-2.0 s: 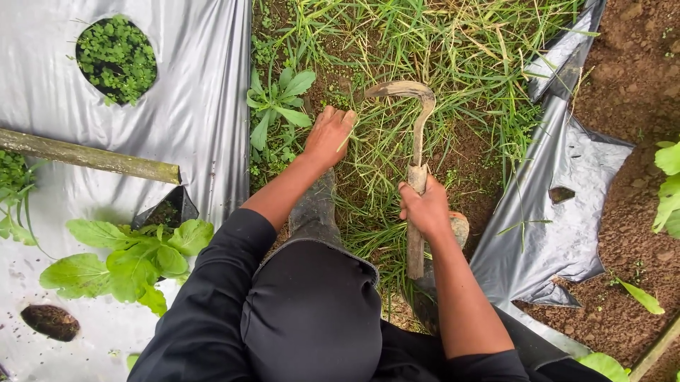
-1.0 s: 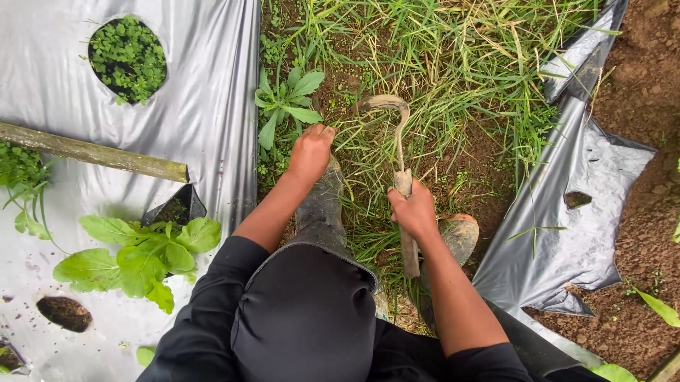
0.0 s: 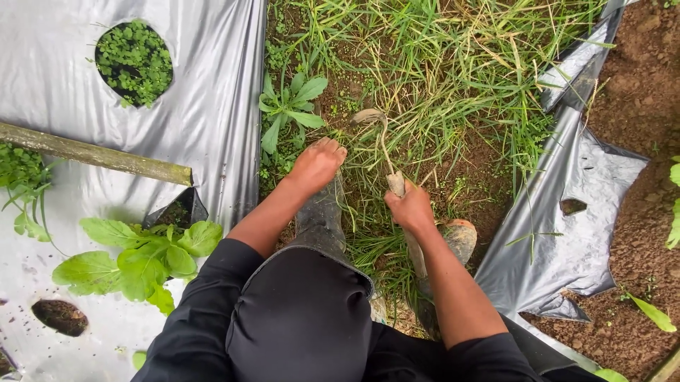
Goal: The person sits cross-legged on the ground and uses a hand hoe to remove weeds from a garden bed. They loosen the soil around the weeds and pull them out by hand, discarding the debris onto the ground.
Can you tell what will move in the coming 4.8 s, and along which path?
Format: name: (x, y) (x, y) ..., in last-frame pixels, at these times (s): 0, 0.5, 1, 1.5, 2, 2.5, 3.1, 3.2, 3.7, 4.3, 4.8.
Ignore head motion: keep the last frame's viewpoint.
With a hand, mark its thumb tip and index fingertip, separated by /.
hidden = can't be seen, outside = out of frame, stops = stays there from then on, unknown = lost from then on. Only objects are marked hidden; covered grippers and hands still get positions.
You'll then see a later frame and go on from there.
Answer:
curved hand hoe with wooden handle: (394, 177) (404, 178) (416, 169) (396, 180) (408, 181) (417, 178) (415, 178) (413, 178) (412, 179) (403, 181) (398, 182)
handful of grass weeds: hidden hidden hidden hidden hidden hidden (340, 145) (336, 145) (324, 160) (327, 170) (323, 175)
left hand: (337, 157)/(334, 160) (340, 157)/(336, 161) (343, 157)/(338, 162) (340, 160)/(337, 164) (354, 203)/(365, 200) (346, 140)/(341, 141) (353, 136)/(347, 140) (353, 137)/(346, 144) (354, 139)/(346, 142) (325, 157)/(332, 144) (331, 150)/(330, 142)
right hand: (389, 198)/(394, 190) (393, 196)/(394, 199) (402, 183)/(400, 187) (386, 197)/(390, 196) (399, 201)/(399, 203) (408, 198)/(410, 200) (402, 196)/(404, 199) (402, 197)/(403, 199) (400, 197)/(401, 201) (392, 198)/(393, 198) (388, 200)/(389, 200)

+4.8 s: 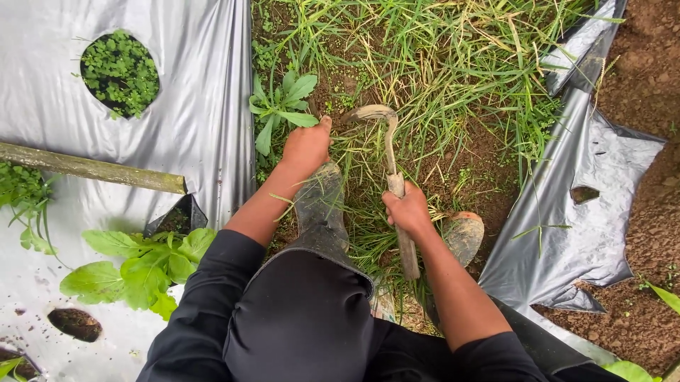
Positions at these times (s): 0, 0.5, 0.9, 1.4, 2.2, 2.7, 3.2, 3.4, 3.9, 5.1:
curved hand hoe with wooden handle: (395, 178) (398, 175) (440, 163) (409, 178) (398, 178) (427, 175) (437, 183) (440, 184) (431, 197) (429, 196)
handful of grass weeds: (319, 175) (333, 161) (381, 204) hidden hidden hidden hidden hidden hidden hidden
left hand: (326, 149)/(324, 141) (317, 167)/(322, 156) (371, 205)/(368, 210) (343, 147)/(334, 150) (330, 141)/(331, 143) (363, 168)/(353, 172) (371, 155)/(373, 150) (378, 149)/(376, 149) (378, 162)/(368, 164) (366, 167)/(355, 173)
right hand: (385, 197)/(387, 197) (387, 193)/(388, 194) (422, 181)/(423, 179) (400, 199)/(401, 194) (386, 195)/(388, 196) (412, 191)/(415, 192) (422, 200)/(423, 200) (426, 202)/(426, 202) (419, 216)/(421, 215) (411, 215)/(416, 212)

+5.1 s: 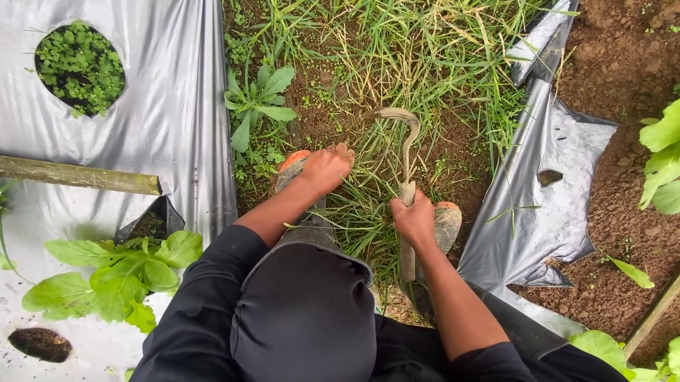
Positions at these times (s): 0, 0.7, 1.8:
curved hand hoe with wooden handle: (407, 187) (400, 187) (420, 172)
left hand: (345, 161)/(334, 167) (350, 158)/(340, 163) (330, 122)/(323, 117)
right hand: (391, 206)/(395, 203) (394, 205)/(394, 204) (405, 189)/(407, 189)

